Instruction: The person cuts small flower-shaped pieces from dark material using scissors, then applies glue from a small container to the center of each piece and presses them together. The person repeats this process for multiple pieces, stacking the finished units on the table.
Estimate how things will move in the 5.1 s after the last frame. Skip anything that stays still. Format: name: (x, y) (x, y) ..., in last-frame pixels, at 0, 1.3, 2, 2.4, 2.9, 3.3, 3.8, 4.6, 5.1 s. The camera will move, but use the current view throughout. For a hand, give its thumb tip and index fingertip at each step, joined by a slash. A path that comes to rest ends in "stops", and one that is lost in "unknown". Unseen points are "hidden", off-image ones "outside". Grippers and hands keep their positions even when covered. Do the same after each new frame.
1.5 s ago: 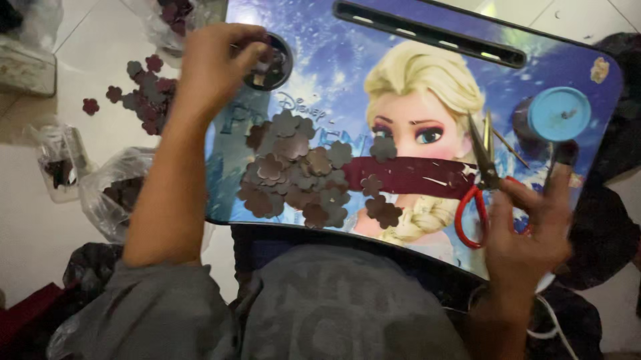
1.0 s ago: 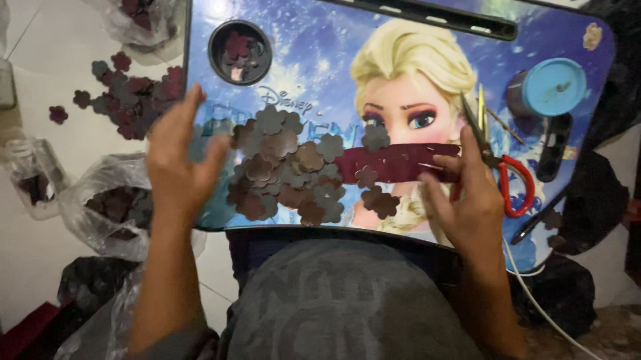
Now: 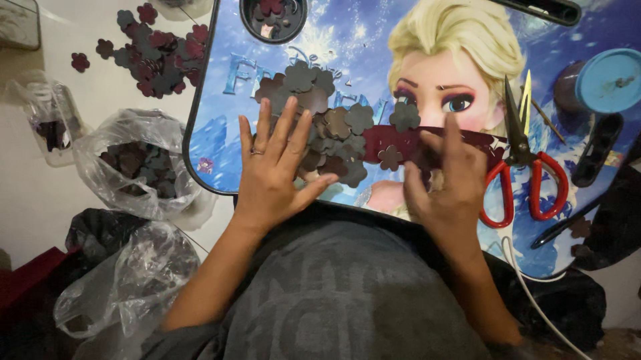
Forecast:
small glue jar: (583, 87) (576, 89) (442, 88) (430, 57) (440, 77) (435, 55) stops
round blue lid: (612, 81) (603, 83) (466, 86) (464, 40) (519, 64) (513, 79) (525, 73) stops
small brown flower cutout with white back: (390, 157) (427, 148) (413, 143) (405, 140) (405, 140) (405, 140) (405, 140) hidden hidden
left hand: (334, 178)/(306, 113) (406, 151)/(415, 101) (435, 134)/(465, 38) (403, 92)/(436, 4) (408, 110)/(447, 38) (403, 100)/(414, 21) (391, 147)/(389, 131) (387, 163)/(401, 143) (394, 148)/(399, 137)
right hand: (411, 163)/(451, 113) (536, 115)/outside (415, 129)/(510, 11) (421, 76)/outside (528, 80)/outside (537, 78)/(562, 37) (412, 94)/(427, 70) (448, 113)/(452, 106) (524, 121)/(494, 104)

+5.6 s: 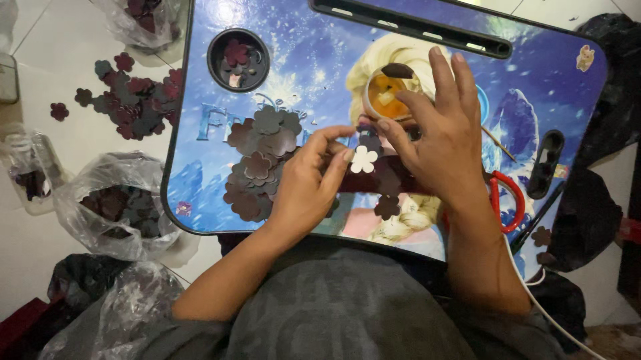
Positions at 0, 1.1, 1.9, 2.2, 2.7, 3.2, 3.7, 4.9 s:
small brown flower cutout with white back: (364, 160) (359, 154) (368, 170) (369, 171) (371, 177) (377, 212) (468, 175) (420, 186)
dark gray flower cutout: (370, 142) (370, 142) (370, 142) (370, 142) (370, 142) (370, 142) (370, 145) (378, 175)
left hand: (349, 154)/(350, 136) (346, 153)/(344, 121) (357, 165)/(360, 126) (359, 166)/(362, 127) (357, 169)/(359, 128) (367, 203)/(373, 171) (372, 175)/(380, 156) (362, 164)/(361, 168)
right hand: (384, 123)/(402, 94) (396, 159)/(409, 143) (387, 183)/(374, 167) (387, 183)/(374, 167) (401, 178)/(425, 147) (392, 216)/(447, 194) (473, 191)/(542, 167) (440, 189)/(457, 132)

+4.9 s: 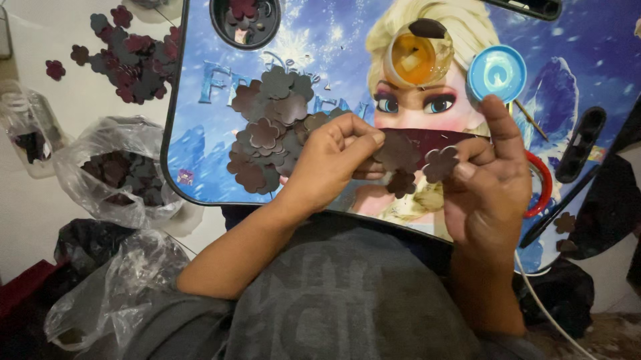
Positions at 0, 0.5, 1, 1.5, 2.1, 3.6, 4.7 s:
small brown flower cutout with white back: (441, 164) (403, 161) (401, 156) (399, 156) (394, 151) stops
left hand: (377, 138)/(375, 142) (374, 142)/(374, 145) (374, 144)/(380, 147) (366, 135)/(375, 143) (384, 151)/(380, 132) (385, 161)/(378, 110) (385, 154)/(373, 107)
right hand: (462, 168)/(486, 105) (424, 166)/(453, 107) (421, 161)/(450, 100) (417, 162)/(453, 101) (437, 147)/(475, 95) (403, 161)/(443, 95) (430, 147)/(454, 94)

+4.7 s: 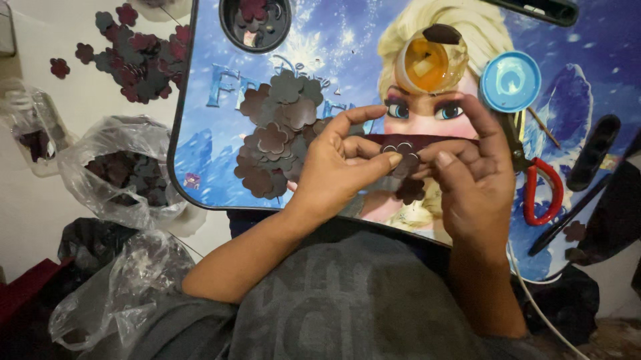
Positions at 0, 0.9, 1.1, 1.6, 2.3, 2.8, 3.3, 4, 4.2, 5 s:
round blue lid: (510, 82) (510, 82) (510, 82) (510, 82) (510, 82) (511, 81) (438, 44) (437, 60) (436, 60) (432, 62)
small brown flower cutout with white back: (402, 158) (416, 151) (418, 146) (417, 158) (395, 148) hidden hidden hidden (383, 157) (383, 157)
dark gray flower cutout: (403, 161) (416, 152) (418, 148) (416, 160) (396, 152) hidden hidden hidden (383, 158) (383, 158)
left hand: (393, 159)/(382, 111) (404, 173)/(388, 101) (402, 159)/(384, 94) (394, 155)/(380, 95) (384, 145)/(370, 99) (390, 152)/(388, 100) (406, 90)/outside (409, 99)/(426, 23) (413, 93)/(426, 21) (401, 92)/(422, 23)
right hand: (439, 153)/(465, 100) (430, 154)/(472, 100) (426, 158)/(462, 106) (426, 162)/(467, 106) (482, 129)/(550, 80) (506, 87)/(589, 26) (410, 88)/(417, 60) (430, 89)/(450, 69) (457, 67)/(451, 46) (472, 80)/(468, 63)

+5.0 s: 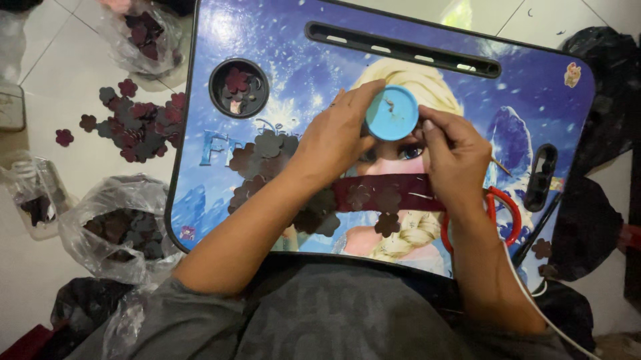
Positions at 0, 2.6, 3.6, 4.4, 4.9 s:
small glue jar: (389, 120) (538, 111) stops
round blue lid: (392, 113) (557, 105) stops
small brown flower cutout with white back: (361, 195) (361, 195) (380, 198) hidden hidden
dark gray flower cutout: (361, 196) (361, 196) (380, 200) hidden hidden
left hand: (372, 137)/(380, 82) (387, 92)/(388, 48) (372, 211)/(373, 168) unknown
right hand: (430, 123)/(424, 110) (371, 206)/(380, 169) (391, 205)/(418, 134) (429, 193)/(470, 134) (412, 211)/(442, 162)

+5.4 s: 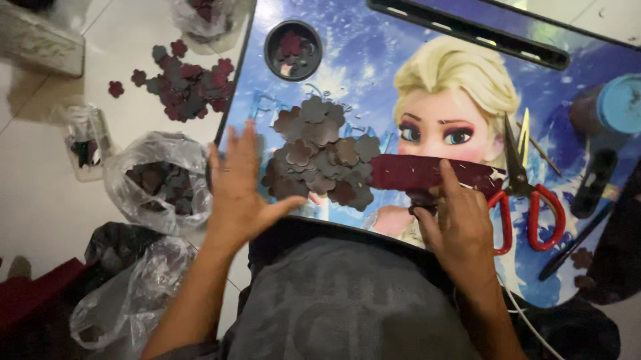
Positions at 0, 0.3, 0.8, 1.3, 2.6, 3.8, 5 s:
pile of dark flower cutouts: (319, 155) (319, 155) (330, 146) (317, 139) (296, 139) (308, 140) (322, 143)
left hand: (305, 204)/(248, 127) (351, 204)/(297, 127) (343, 180)/(286, 122) (290, 151)/(241, 115) (350, 180)/(347, 131) (333, 178)/(280, 102) (310, 171)/(318, 132)
right hand: (416, 212)/(445, 163) (419, 212)/(439, 166) (381, 181)/(414, 122) (309, 196)/(320, 117) (403, 173)/(424, 123) (337, 187)/(355, 84) (352, 206)/(376, 131)

